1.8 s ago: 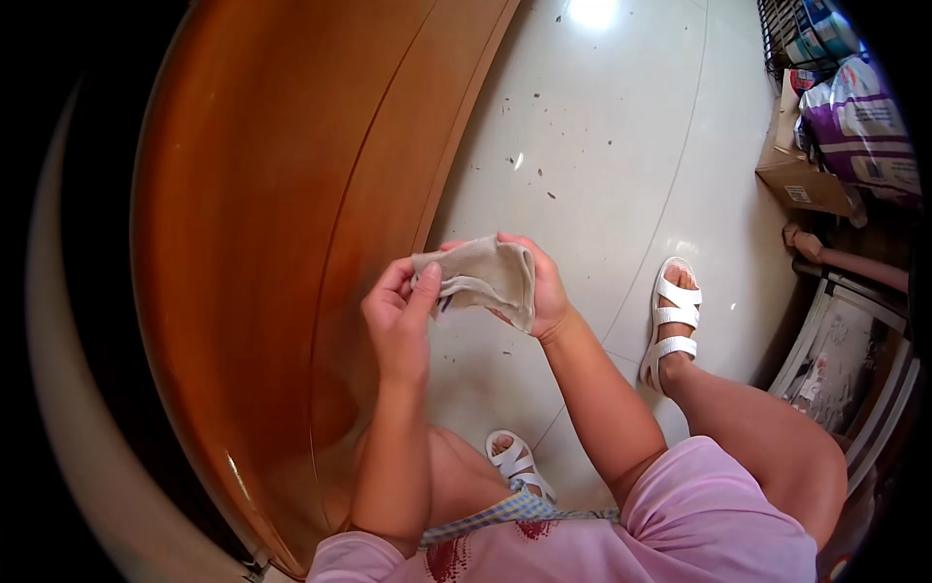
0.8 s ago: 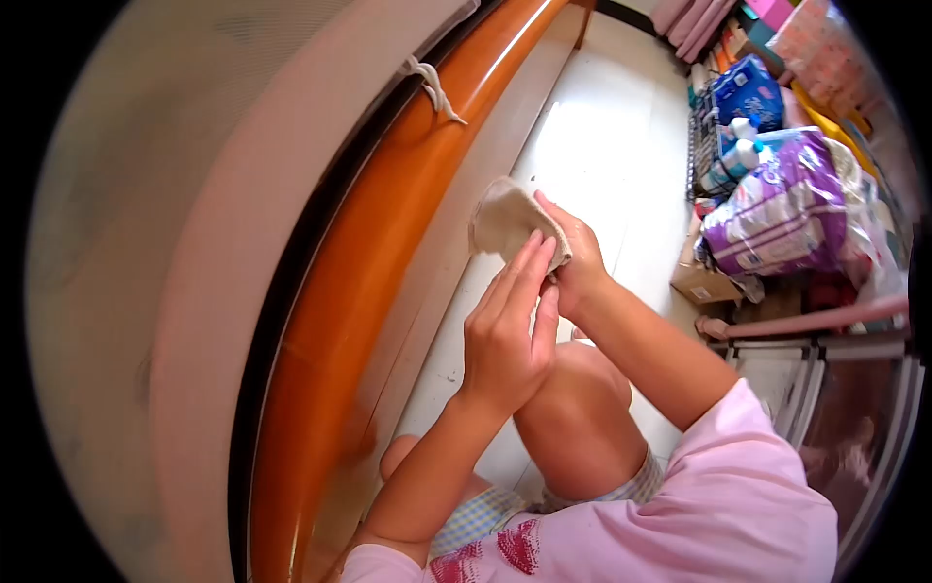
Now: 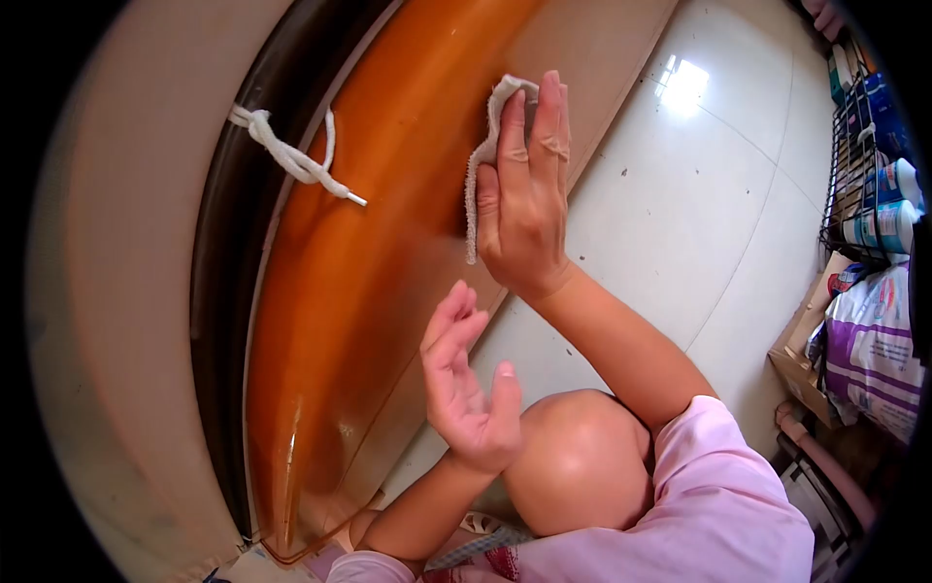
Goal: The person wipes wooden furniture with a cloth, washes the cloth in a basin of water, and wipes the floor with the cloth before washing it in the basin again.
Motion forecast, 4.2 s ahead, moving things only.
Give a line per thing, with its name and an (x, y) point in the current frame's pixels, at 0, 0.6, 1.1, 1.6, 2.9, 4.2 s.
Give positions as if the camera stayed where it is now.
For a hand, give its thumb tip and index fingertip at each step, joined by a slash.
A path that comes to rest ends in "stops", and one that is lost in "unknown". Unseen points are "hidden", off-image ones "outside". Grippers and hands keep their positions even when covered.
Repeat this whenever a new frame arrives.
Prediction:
small beige cleaning cloth: (491, 143) (461, 117) (434, 73) (375, 228) (497, 114) (549, 116)
left hand: (504, 369)/(475, 312) (488, 378)/(458, 321) (479, 392)/(464, 363) (466, 407)/(456, 386) (488, 411)/(495, 402) (555, 313)/(542, 257)
right hand: (479, 167)/(517, 94) (464, 169)/(453, 110) (441, 139)/(404, 81) (380, 287)/(356, 285) (482, 172)/(490, 91) (518, 150)/(565, 81)

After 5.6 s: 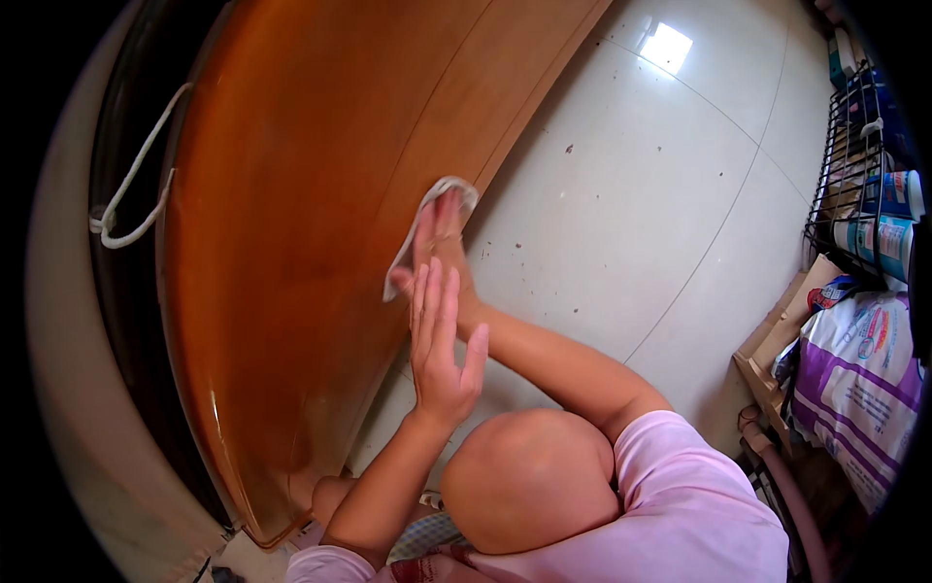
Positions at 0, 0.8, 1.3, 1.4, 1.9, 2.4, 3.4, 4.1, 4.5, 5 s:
small beige cleaning cloth: (427, 222) (467, 178) (465, 181) (479, 165) (412, 311) (486, 170) (562, 205) hidden outside outside
left hand: (479, 325)/(453, 270) (502, 326)/(461, 268) (513, 334)/(476, 273) (512, 330)/(475, 270) (489, 354)/(450, 299) (497, 309)/(458, 249) (225, 355)/(244, 228) unknown
right hand: (387, 264)/(434, 195) (435, 202)/(484, 149) (432, 198)/(488, 149) (449, 175)/(500, 135) (396, 323)/(435, 282) (478, 171)/(516, 139) (753, 142)/(594, 20) (774, 12)/outside outside outside

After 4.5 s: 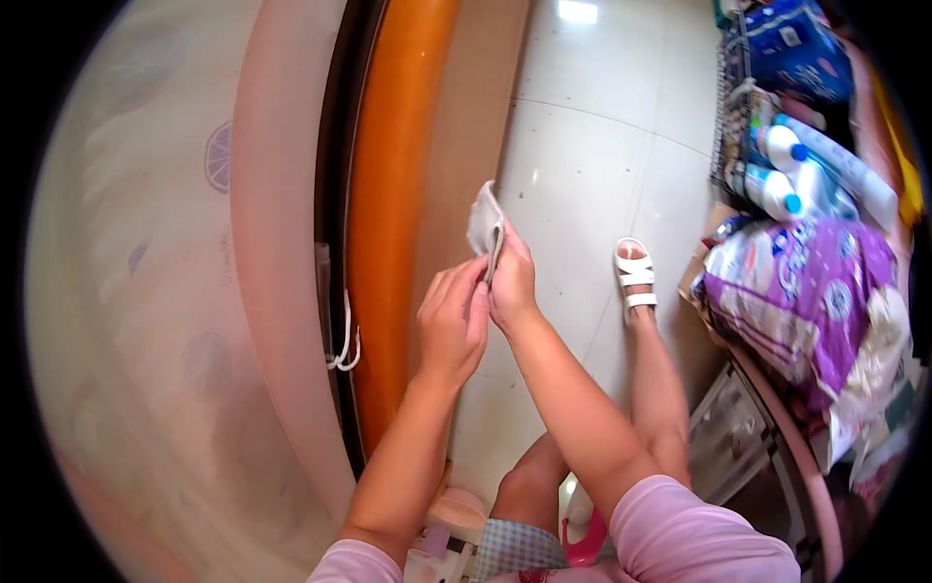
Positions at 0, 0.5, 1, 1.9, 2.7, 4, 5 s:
small beige cleaning cloth: (486, 229) (436, 161) (430, 192) outside (496, 133) (450, 134) (478, 130)
left hand: (481, 287)/(482, 262) (434, 235)/(443, 217) (424, 269)/(434, 265) (420, 216)/(418, 199) (462, 262)/(473, 259) (473, 263)/(465, 246) (492, 270)/(487, 253)
right hand: (488, 235)/(476, 207) (425, 177)/(441, 133) (444, 196)/(429, 173) outside (516, 118)/(501, 117) (454, 158)/(450, 126) (472, 153)/(481, 115)

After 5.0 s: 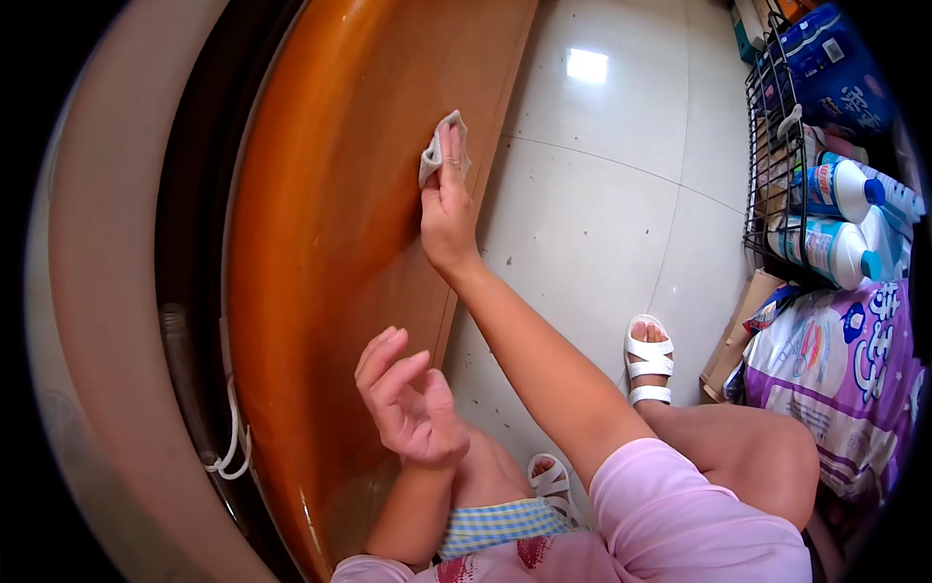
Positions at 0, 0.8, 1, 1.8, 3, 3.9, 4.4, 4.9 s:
small beige cleaning cloth: (438, 152) (436, 261) (447, 224) (465, 234) (500, 114) (492, 129) (505, 66) (508, 39)
left hand: (431, 382)/(420, 357) (461, 330)/(442, 287) (461, 323)/(443, 280) (451, 346)/(434, 309) (497, 214)/(486, 174) (530, 145)/(512, 112) (529, 121)/(514, 87) (536, 126)/(535, 96)
right hand: (429, 187)/(443, 127) (421, 287)/(431, 239) (438, 250)/(456, 205) (461, 252)/(476, 217) (501, 127)/(514, 99) (479, 153)/(498, 110) (502, 80)/(513, 50) (509, 55)/(519, 19)

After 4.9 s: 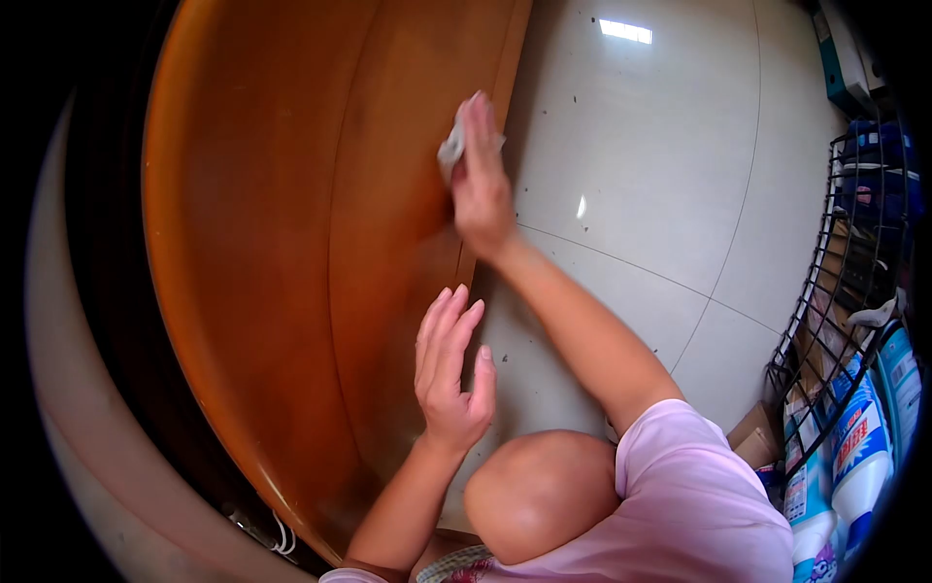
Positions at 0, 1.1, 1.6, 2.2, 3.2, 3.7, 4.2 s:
small beige cleaning cloth: (457, 146) (348, 237) (240, 299) outside hidden outside outside
left hand: (478, 350)/(477, 305) (427, 414)/(416, 376) (360, 458)/(341, 435) (290, 149)/(300, 5) (285, 34)/outside outside outside
right hand: (465, 168)/(471, 104) (354, 268)/(331, 198) (266, 343)/(203, 327) (277, 6)/outside unknown

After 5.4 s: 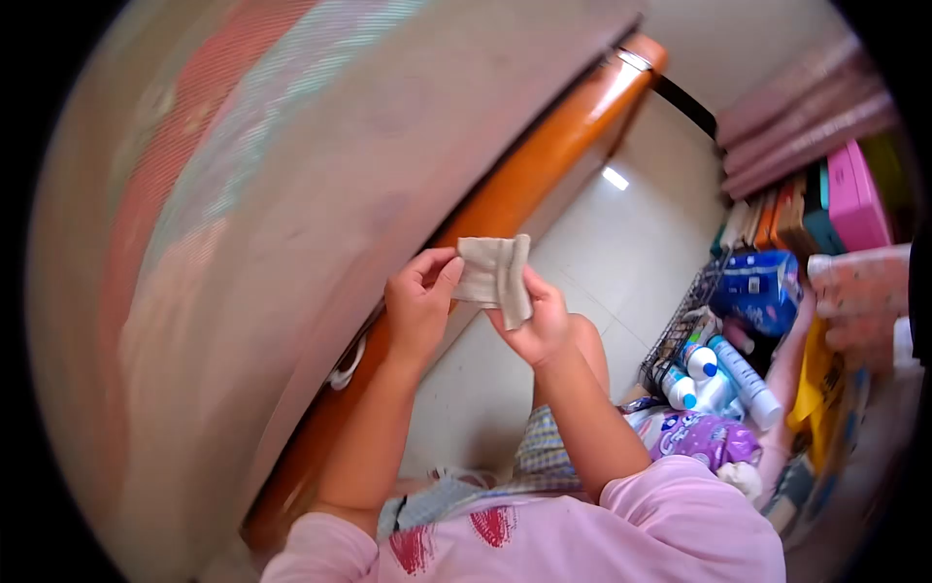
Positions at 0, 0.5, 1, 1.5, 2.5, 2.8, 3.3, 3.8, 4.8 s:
small beige cleaning cloth: (494, 275) outside outside outside outside (269, 567) (302, 526) stops
left hand: (460, 262)/(459, 253) outside outside outside outside (261, 567)/(263, 567) (301, 531)/(298, 526) (294, 525)/(300, 523) (296, 524)/(303, 522)
right hand: (527, 262)/(496, 246) outside/(226, 581) outside outside outside (274, 563)/(274, 561) (304, 526)/(304, 523) (304, 530)/(306, 525) (294, 534)/(298, 528)

